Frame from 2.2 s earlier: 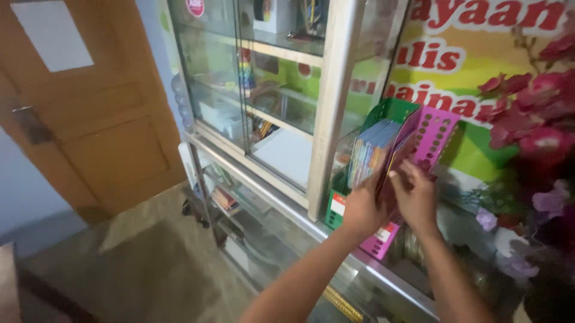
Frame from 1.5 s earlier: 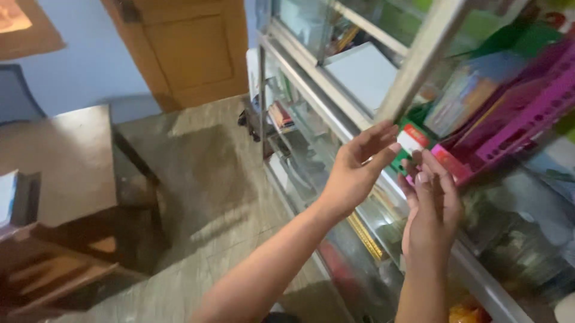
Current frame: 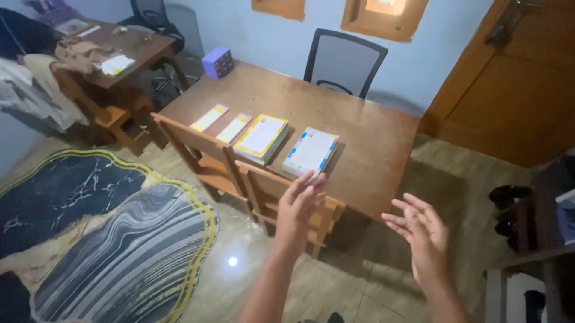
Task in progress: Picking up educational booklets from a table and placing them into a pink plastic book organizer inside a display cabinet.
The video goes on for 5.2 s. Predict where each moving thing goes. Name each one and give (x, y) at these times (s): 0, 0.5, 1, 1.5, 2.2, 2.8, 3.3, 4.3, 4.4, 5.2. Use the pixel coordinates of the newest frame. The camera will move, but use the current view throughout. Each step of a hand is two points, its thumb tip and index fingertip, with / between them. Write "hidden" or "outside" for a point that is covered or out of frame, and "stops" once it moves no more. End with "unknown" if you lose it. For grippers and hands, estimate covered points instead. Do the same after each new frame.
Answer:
Anak Hebat booklet with soccer boys cover and blue-bordered back: (311, 151) (311, 151) (311, 151) (329, 145) (326, 121) (414, 195) outside hidden hidden hidden
left hand: (310, 188)/(313, 171) (295, 140)/(297, 139) (298, 130)/(302, 139) (308, 141)/(308, 148) (326, 126)/(322, 121) (393, 178)/(408, 178) outside unknown
right hand: (412, 208)/(405, 196) (367, 165)/(362, 165) (327, 162)/(342, 158) (327, 157)/(334, 158) (327, 147)/(329, 145) (439, 271)/(449, 271) outside unknown

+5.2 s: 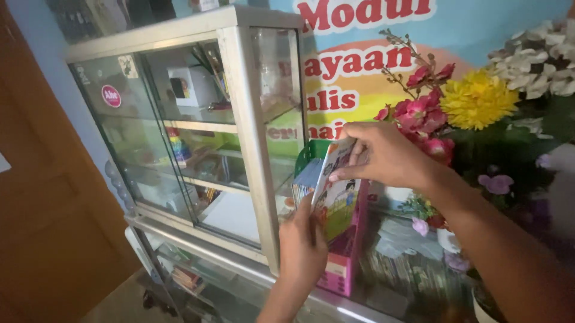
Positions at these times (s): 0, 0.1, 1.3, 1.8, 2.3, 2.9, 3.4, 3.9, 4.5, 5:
Anak Hebat booklet with soccer boys cover and blue-bordered back: (339, 191) (333, 179) (332, 179) (337, 181) (339, 173) (343, 154) hidden hidden hidden hidden
left hand: (314, 219)/(315, 195) (314, 212)/(315, 183) (326, 204)/(326, 188) (330, 203)/(330, 188) (333, 203)/(330, 190) (336, 190)/(321, 172) (291, 272)/(264, 252) outside unknown
right hand: (336, 179)/(344, 156) (330, 173)/(335, 145) (323, 179)/(324, 142) (326, 185)/(321, 146) (326, 175)/(332, 151) (364, 193)/(356, 175) (316, 255)/(303, 230) outside outside outside

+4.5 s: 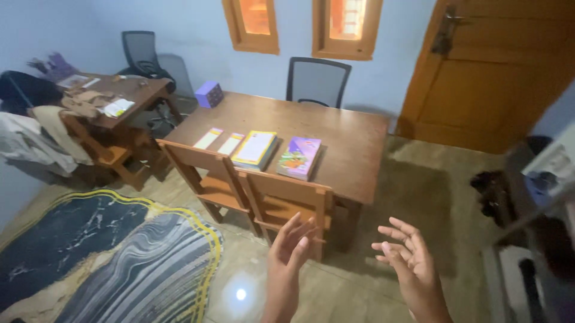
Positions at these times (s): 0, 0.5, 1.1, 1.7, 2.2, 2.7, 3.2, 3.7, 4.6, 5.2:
purple Rest Area booklet: (299, 156) (299, 156) (299, 156) (307, 153) (307, 150) (305, 149) (305, 150) (303, 148) (364, 148) outside
left hand: (306, 239)/(300, 215) (266, 148)/(267, 143) (278, 145)/(278, 145) (293, 163)/(288, 162) (289, 160)/(290, 161) (291, 162)/(289, 161) (292, 162)/(290, 163) (285, 157)/(283, 156) (333, 137)/(342, 138) (509, 294)/(533, 305)
right hand: (387, 244)/(391, 221) (340, 168)/(339, 166) (313, 156)/(316, 158) (304, 164)/(319, 165) (308, 163)/(319, 160) (304, 157)/(314, 155) (300, 159)/(309, 157) (308, 156)/(309, 157) (356, 167)/(370, 168) outside

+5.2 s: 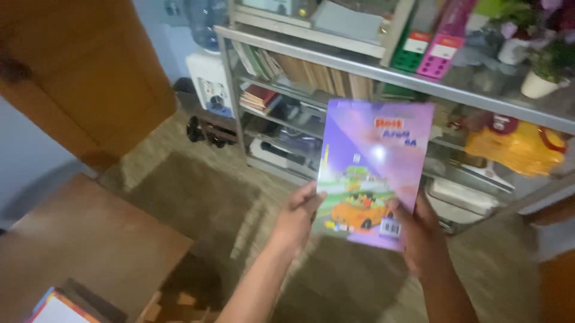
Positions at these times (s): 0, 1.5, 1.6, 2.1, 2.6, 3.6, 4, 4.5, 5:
purple Rest Area booklet: (373, 173) outside outside outside outside outside outside outside outside
left hand: (325, 194)/(331, 182) outside outside outside outside outside outside outside outside
right hand: (392, 202)/(391, 185) outside outside outside outside outside outside outside outside

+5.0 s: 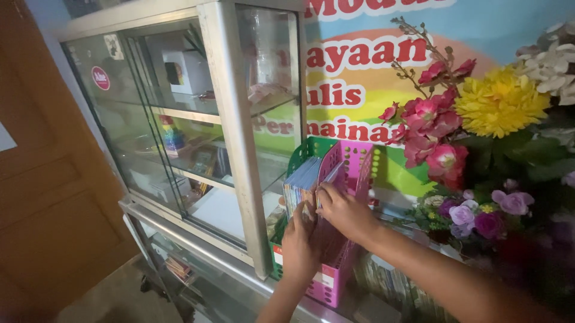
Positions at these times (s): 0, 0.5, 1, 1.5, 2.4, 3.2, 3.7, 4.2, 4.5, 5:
left hand: (317, 229)/(301, 202) (304, 223)/(290, 207) (228, 296)/(216, 273) outside unknown
right hand: (323, 214)/(321, 195) (326, 173)/(331, 165) (352, 275)/(345, 260) outside outside outside outside outside outside outside

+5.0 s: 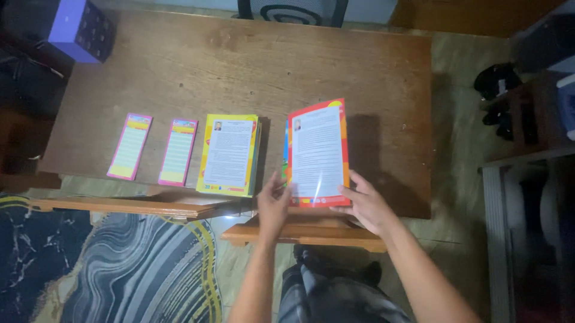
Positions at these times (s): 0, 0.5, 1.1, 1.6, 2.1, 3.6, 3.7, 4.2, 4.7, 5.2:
red Anak Hebat booklet with girl on cover: (319, 154) (350, 165) (502, 249) outside outside hidden hidden hidden hidden hidden
left hand: (291, 185)/(275, 171) (316, 204)/(317, 191) outside/(546, 309) outside outside unknown
right hand: (340, 186)/(336, 170) (388, 207)/(378, 184) outside outside outside unknown

